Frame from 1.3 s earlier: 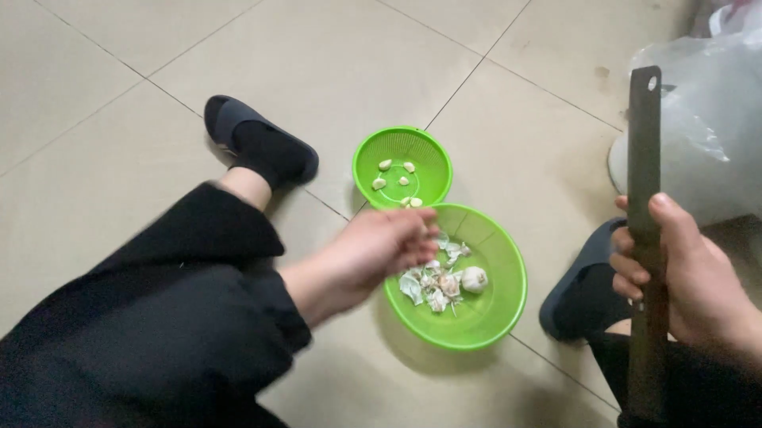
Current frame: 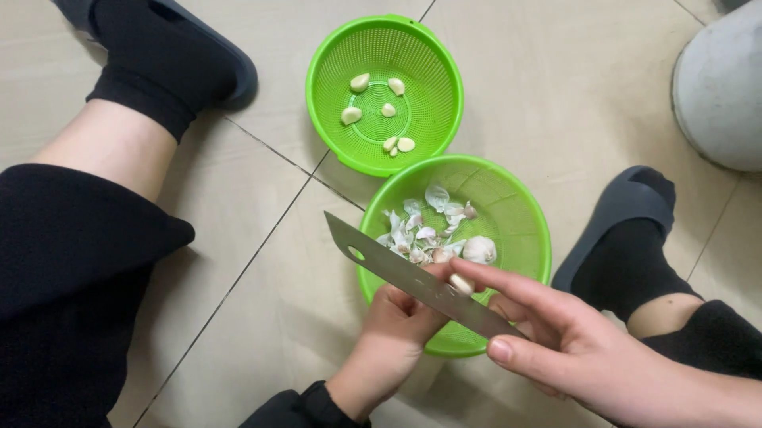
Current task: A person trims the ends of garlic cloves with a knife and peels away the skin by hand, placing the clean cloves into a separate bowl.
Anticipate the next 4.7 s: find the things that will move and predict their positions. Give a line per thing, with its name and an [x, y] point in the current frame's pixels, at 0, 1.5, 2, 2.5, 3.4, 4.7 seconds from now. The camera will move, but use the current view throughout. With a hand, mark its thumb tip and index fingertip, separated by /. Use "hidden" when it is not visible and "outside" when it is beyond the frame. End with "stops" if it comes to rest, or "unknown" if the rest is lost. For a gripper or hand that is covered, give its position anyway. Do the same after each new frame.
long knife with brown handle: [524, 339] [520, 310] [518, 306] [524, 297] [513, 301] [517, 302]
peeled garlic clove: [461, 284] [446, 265] [447, 265] [456, 256] [453, 263] [454, 263]
left hand: [453, 304]/[460, 270] [457, 286]/[450, 264] [459, 282]/[450, 262] [448, 275]/[454, 253] [453, 278]/[452, 265] [449, 276]/[452, 264]
right hand: [499, 350]/[457, 266] [506, 280]/[459, 255] [506, 282]/[460, 252] [509, 261]/[457, 261] [506, 274]/[459, 250] [506, 270]/[460, 261]

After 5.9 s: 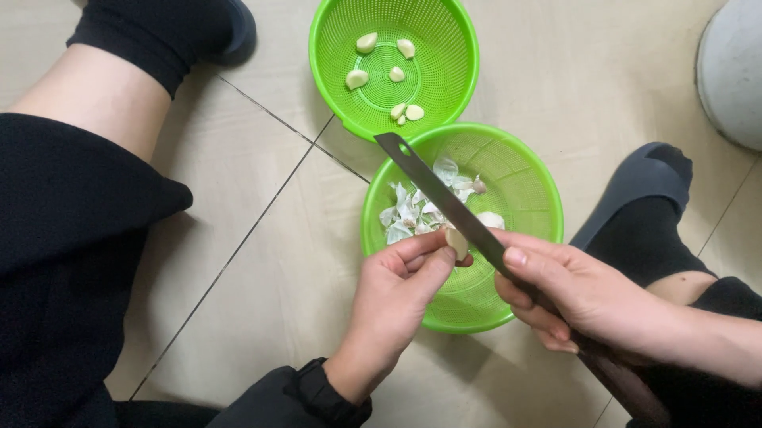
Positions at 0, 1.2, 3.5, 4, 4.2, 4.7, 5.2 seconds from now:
long knife with brown handle: [527, 289] [523, 290] [574, 283] [571, 275] [573, 277] [566, 275] [571, 281]
peeled garlic clove: [457, 243] [454, 243] [338, 58] stops
right hand: [509, 253]/[465, 246] [507, 259]/[460, 236] [547, 211]/[516, 230] [541, 207]/[513, 229] [541, 209]/[511, 228] [535, 211]/[509, 229] [543, 212]/[512, 230]

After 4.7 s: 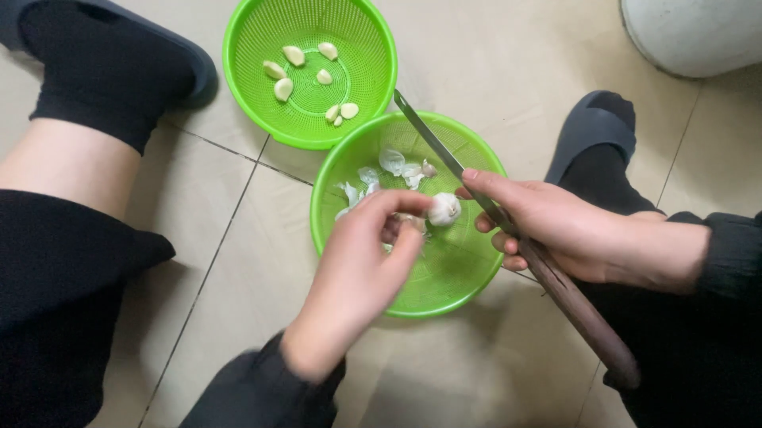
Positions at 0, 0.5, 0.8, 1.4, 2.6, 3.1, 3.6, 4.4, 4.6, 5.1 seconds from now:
long knife with brown handle: [517, 235] [523, 240] [524, 240] [528, 237] [439, 265] [436, 259] [467, 248] [439, 274] [439, 265] [474, 245]
garlic bulb: [443, 209] [443, 209] [443, 209] [454, 221] [372, 254] [372, 258] [370, 248] [366, 258] [373, 261] [367, 253]
left hand: [416, 241]/[427, 216] [388, 241]/[393, 238] [380, 240]/[379, 198] [449, 234]/[450, 204] [372, 274]/[368, 231] [386, 281]/[361, 240] [378, 274]/[359, 220] [378, 274]/[373, 233] [374, 278]/[379, 244] [372, 274]/[365, 225]
right hand: [473, 179]/[459, 202] [479, 179]/[462, 203] [481, 181]/[464, 203] [484, 177]/[475, 208] [444, 275]/[399, 228] [431, 262]/[394, 233] [438, 212]/[408, 201] [426, 282]/[385, 239] [426, 269]/[390, 238] [440, 206]/[441, 224]

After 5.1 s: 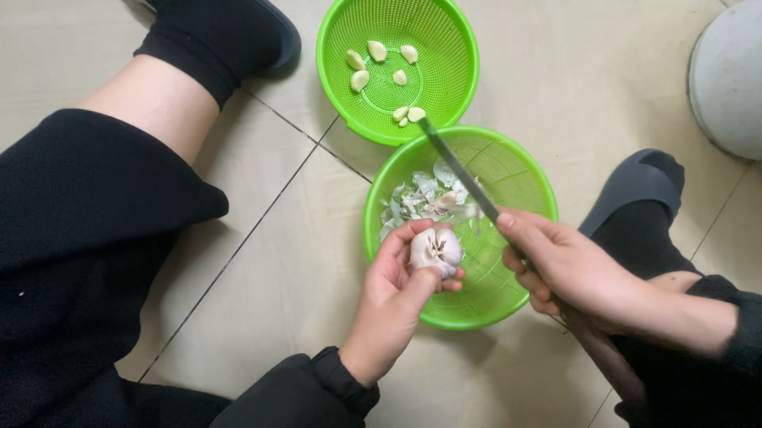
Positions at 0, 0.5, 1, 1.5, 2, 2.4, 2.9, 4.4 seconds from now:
long knife with brown handle: [533, 267] [494, 281] [498, 274] [521, 263] [524, 269] [505, 272] [530, 261] [500, 269]
left hand: [433, 273]/[432, 225] [442, 277]/[420, 234] [441, 282]/[419, 233] [441, 277]/[429, 229] [427, 278]/[426, 222] [424, 274]/[421, 222] [436, 292]/[435, 230] [444, 269]/[428, 222]
right hand: [508, 223]/[502, 240] [483, 281]/[450, 231] [484, 276]/[451, 235] [502, 229]/[476, 215] [502, 234]/[477, 213] [497, 259]/[458, 228] [510, 217]/[495, 250] [494, 258]/[455, 223]

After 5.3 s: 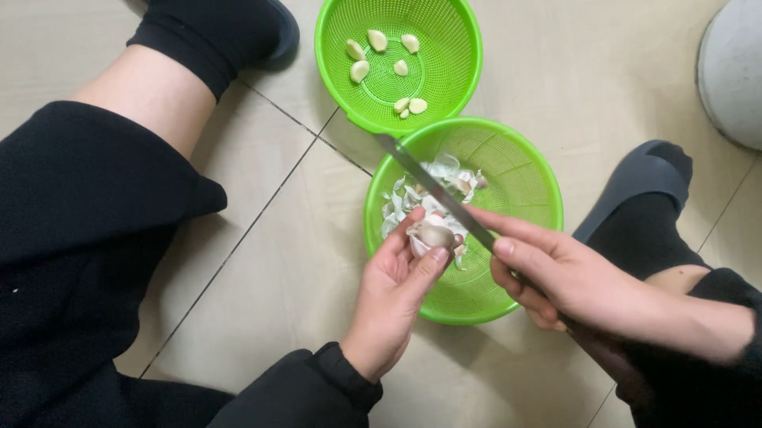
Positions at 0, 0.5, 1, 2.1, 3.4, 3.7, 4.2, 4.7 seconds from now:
long knife with brown handle: [514, 264] [497, 282] [493, 283] [506, 267] [507, 265] [504, 270] stops
garlic bulb: [433, 237] [430, 240] [429, 245] [421, 225] [420, 222] [417, 227] [422, 250] [425, 254]
left hand: [440, 260]/[426, 210] [441, 267]/[427, 213] [445, 270]/[430, 218] [411, 230]/[417, 198] [429, 254]/[407, 207] [432, 256]/[403, 224] [453, 270]/[410, 232] [459, 275]/[411, 240]
right hand: [505, 247]/[466, 214] [496, 274]/[454, 225] [492, 278]/[453, 227] [499, 254]/[457, 223] [499, 255]/[459, 223] [498, 258]/[456, 234] [495, 264]/[450, 237] [495, 260]/[454, 243]

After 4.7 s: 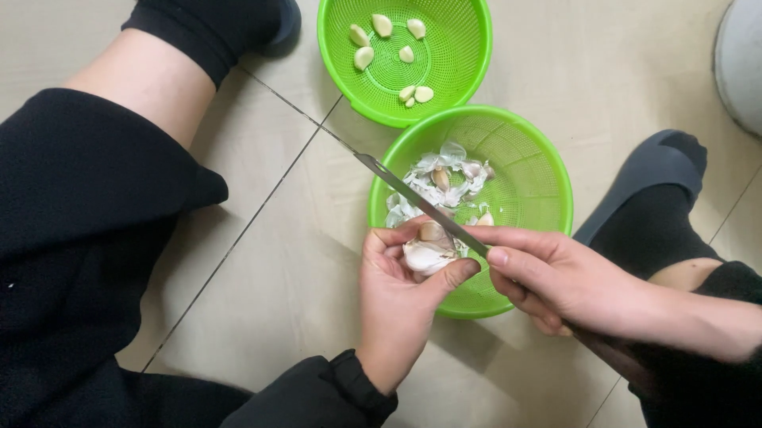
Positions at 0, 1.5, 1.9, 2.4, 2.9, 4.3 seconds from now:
long knife with brown handle: [506, 266] [512, 262] [506, 264] [541, 243] [508, 266] [512, 258]
garlic bulb: [430, 250] [429, 235] [431, 241] [454, 257] [427, 245] [431, 230]
left hand: [464, 272]/[415, 235] [444, 261]/[418, 210] [445, 265]/[415, 218] [463, 285]/[449, 231] [423, 249]/[422, 215] [419, 234]/[434, 227]
right hand: [501, 256]/[459, 238] [500, 245]/[460, 233] [487, 251]/[453, 235] [523, 200]/[534, 250] [500, 252]/[458, 229] [503, 242]/[466, 212]

